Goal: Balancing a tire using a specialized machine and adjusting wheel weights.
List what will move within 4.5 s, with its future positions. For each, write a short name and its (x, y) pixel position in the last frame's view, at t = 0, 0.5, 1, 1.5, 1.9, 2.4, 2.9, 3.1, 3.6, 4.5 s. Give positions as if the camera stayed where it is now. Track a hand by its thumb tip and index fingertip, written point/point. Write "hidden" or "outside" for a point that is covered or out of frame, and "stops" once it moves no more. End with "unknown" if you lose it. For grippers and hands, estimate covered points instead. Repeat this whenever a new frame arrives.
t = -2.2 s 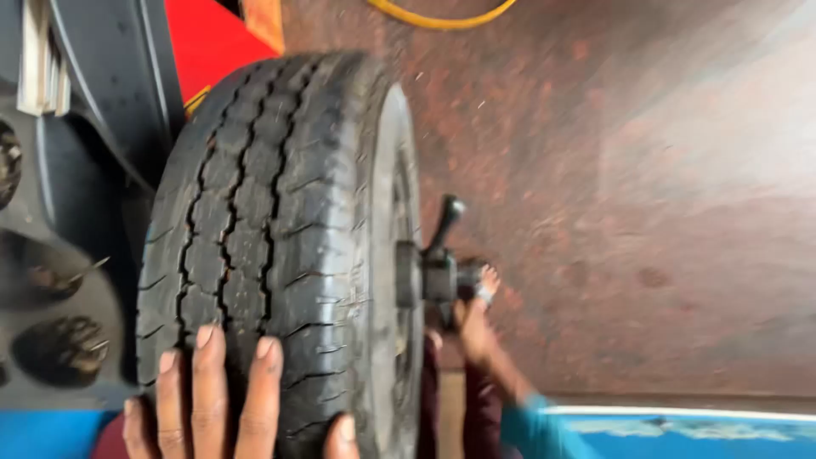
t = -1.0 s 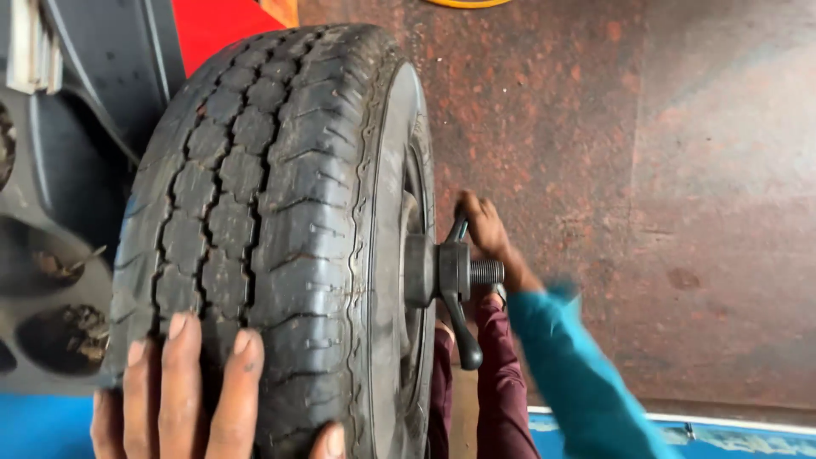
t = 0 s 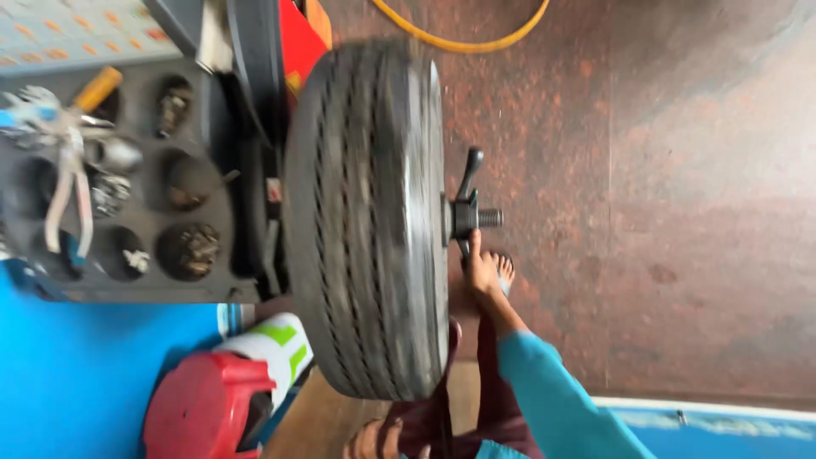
black car tire on rim: (366, 219) (378, 254) (390, 255) (422, 220) (428, 229) (434, 229) (414, 230) (414, 230) (449, 246) (438, 226)
black wing nut: (464, 218) (478, 239) (494, 243) hidden hidden hidden hidden hidden hidden hidden
thin screwdriver with dark handle: (212, 187) (212, 187) (212, 187) (212, 187) (212, 187) hidden hidden hidden (503, 407) (465, 310)
left hand: (420, 438)/(390, 419) (357, 278)/(324, 244) (322, 186)/(268, 127) (334, 352)/(277, 309) (338, 326)/(267, 278) (322, 356)/(266, 314) (202, 212)/(194, 198) (209, 208)/(212, 201) (410, 385)/(418, 342) (361, 295)/(329, 248)
right hand: (469, 253)/(479, 254) (476, 267)/(470, 287) (488, 258)/(491, 281) (491, 248)/(485, 268) (480, 240)/(477, 259) (485, 247)/(484, 263) (556, 329)/(542, 334) (537, 405)/(525, 392) outside (409, 427)/(415, 377)

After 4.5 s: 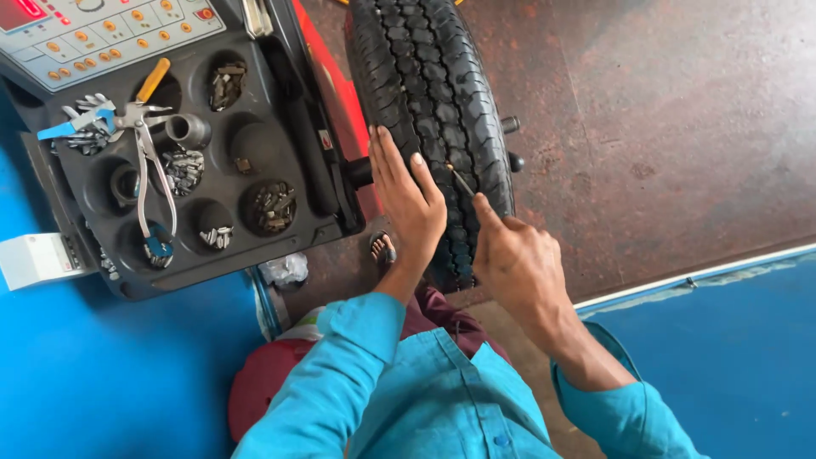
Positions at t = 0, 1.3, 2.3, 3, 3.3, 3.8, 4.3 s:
black car tire on rim: (431, 128) (433, 143) (435, 140) (425, 142) (436, 137) (439, 131) (450, 148)
thin screwdriver with dark handle: (472, 194) (469, 164) (435, 152) (534, 217) (452, 136) (433, 110) (422, 108)
left hand: (415, 156)/(379, 128) (397, 156)/(371, 126) (398, 199)/(369, 169) (500, 217)/(490, 162) (405, 137)/(381, 103) (387, 127)/(363, 103) (394, 130)/(367, 104)
right hand: (486, 230)/(478, 196) (471, 183)/(463, 155) (431, 177)/(426, 148) (535, 222)/(548, 197) (449, 154)/(444, 129) (423, 131)/(419, 110) (380, 130)/(416, 104)

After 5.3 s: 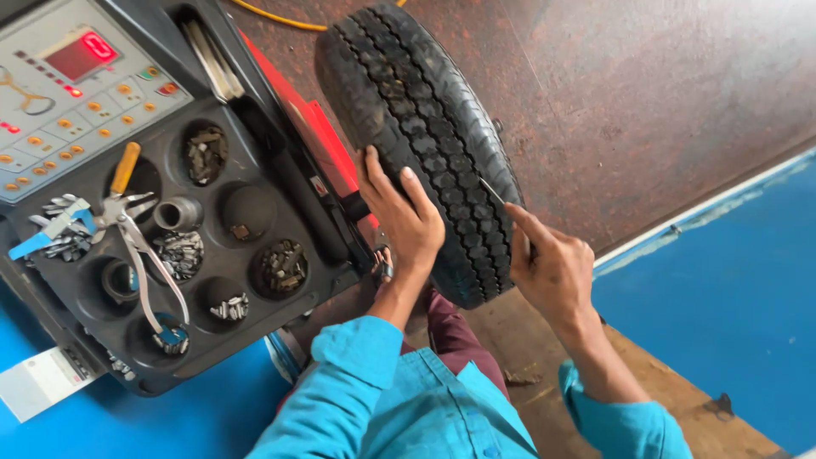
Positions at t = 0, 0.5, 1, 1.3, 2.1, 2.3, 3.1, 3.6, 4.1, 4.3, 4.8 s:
black car tire on rim: (421, 154) (429, 144) (429, 160) (425, 147) (416, 153) (421, 154) (432, 140) (441, 148) (423, 138) (420, 136) (415, 128)
thin screwdriver with dark handle: (502, 203) (509, 194) (462, 170) (461, 177) (444, 180) (441, 184) (509, 210) (512, 234) (479, 176) (482, 178) (460, 151)
left hand: (407, 170)/(369, 147) (410, 169)/(376, 144) (404, 172)/(374, 148) (404, 180)/(378, 154) (394, 176)/(375, 150) (393, 175)/(376, 151) (412, 148)/(379, 132) (414, 166)/(384, 142) (416, 167)/(392, 165) stops
right hand: (518, 227)/(510, 206) (524, 222)/(509, 197) (483, 196)/(476, 177) (467, 201)/(463, 181) (454, 203)/(445, 181) (451, 210)/(445, 184) (516, 227)/(513, 206) (501, 232)/(514, 212) (494, 203)/(484, 180) (492, 194)/(481, 179) (475, 177)/(469, 157)

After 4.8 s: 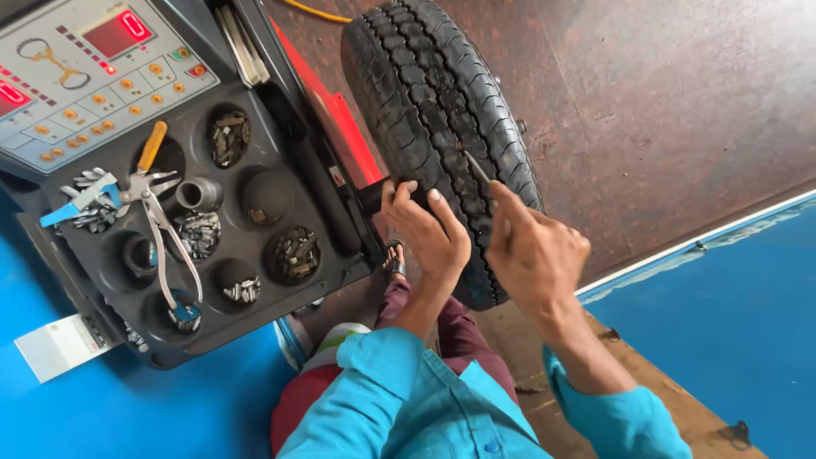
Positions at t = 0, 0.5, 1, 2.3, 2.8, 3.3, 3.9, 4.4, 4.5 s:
black car tire on rim: (442, 150) (443, 141) (446, 139) (435, 149) (433, 158) (429, 140) (445, 163) (442, 135) (440, 139)
thin screwdriver with dark handle: (487, 182) (483, 190) (483, 178) (451, 170) (504, 167) (502, 176) (510, 186) (473, 179) (469, 178)
left hand: (434, 193)/(411, 183) (435, 197)/(412, 185) (435, 195)/(412, 180) (430, 204)/(411, 188) (429, 206)/(417, 196) (412, 149)/(381, 131) (413, 157)/(393, 135) (417, 166)/(400, 141) (413, 167)/(398, 139)
right hand: (501, 210)/(496, 188) (489, 210)/(487, 187) (486, 205)/(484, 184) (466, 198)/(462, 179) (504, 174)/(506, 153) (520, 193)/(510, 173) (515, 203)/(514, 183) (471, 205)/(475, 183) (473, 202)/(475, 181)

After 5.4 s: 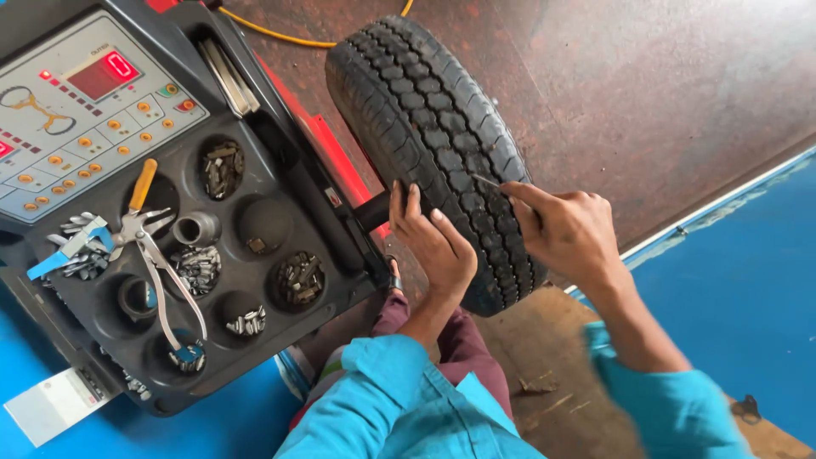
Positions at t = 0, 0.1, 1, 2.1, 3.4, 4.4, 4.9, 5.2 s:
black car tire on rim: (437, 163) (440, 160) (434, 152) (454, 166) (444, 155) (440, 161) (442, 154) (452, 162)
thin screwdriver with dark handle: (500, 187) (500, 190) (512, 180) (457, 165) (479, 217) (484, 227) (480, 230) (512, 225)
left hand: (437, 205)/(417, 181) (438, 208)/(417, 182) (442, 215)/(419, 191) (439, 200)/(416, 176) (427, 199)/(413, 171) (435, 216)/(418, 188) (437, 224)/(421, 196) (448, 212)/(437, 195)
right hand: (521, 200)/(509, 188) (514, 202)/(503, 193) (522, 195)/(518, 182) (472, 191)/(468, 168) (481, 238)/(483, 223) (496, 253)/(496, 232) (484, 251)/(489, 235) (516, 245)/(518, 227)

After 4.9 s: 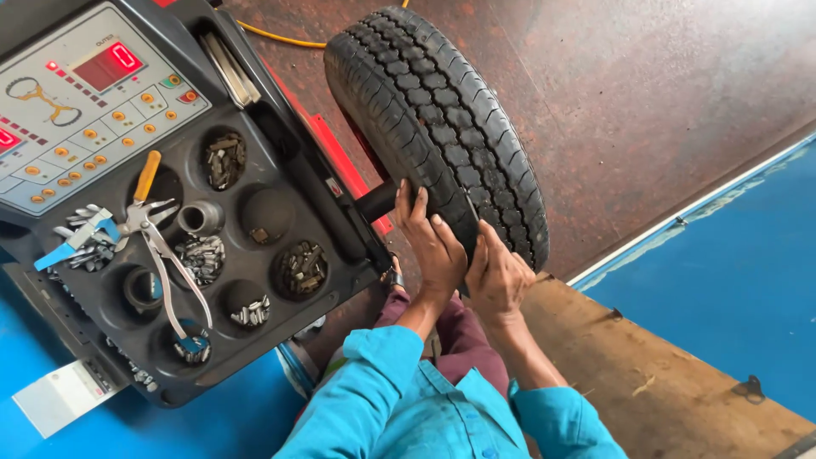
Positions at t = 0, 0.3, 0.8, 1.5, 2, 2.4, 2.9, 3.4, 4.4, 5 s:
black car tire on rim: (439, 150) (449, 157) (430, 142) (429, 148) (440, 146) (448, 154) (429, 158) (422, 146) (421, 128) (441, 129)
thin screwdriver with dark handle: (478, 221) (509, 211) (464, 156) (450, 149) (453, 124) (579, 190) (460, 126) (468, 148) (467, 138) (506, 163)
left hand: (437, 217)/(421, 191) (447, 205)/(436, 189) (437, 186)/(420, 179) (433, 192)/(419, 182) (441, 182)/(420, 169) (419, 91)/(375, 76) (419, 157)/(380, 136) (419, 175)/(382, 150) (430, 183)/(395, 156) (447, 127)/(412, 92)
right hand: (483, 241)/(487, 225) (514, 230)/(514, 213) (479, 171)/(470, 158) (461, 163)/(457, 146) (465, 143)/(462, 126) (572, 192)/(579, 174) (473, 145)/(466, 128) (489, 160)/(471, 150) (484, 160)/(472, 142) (514, 184)/(510, 162)

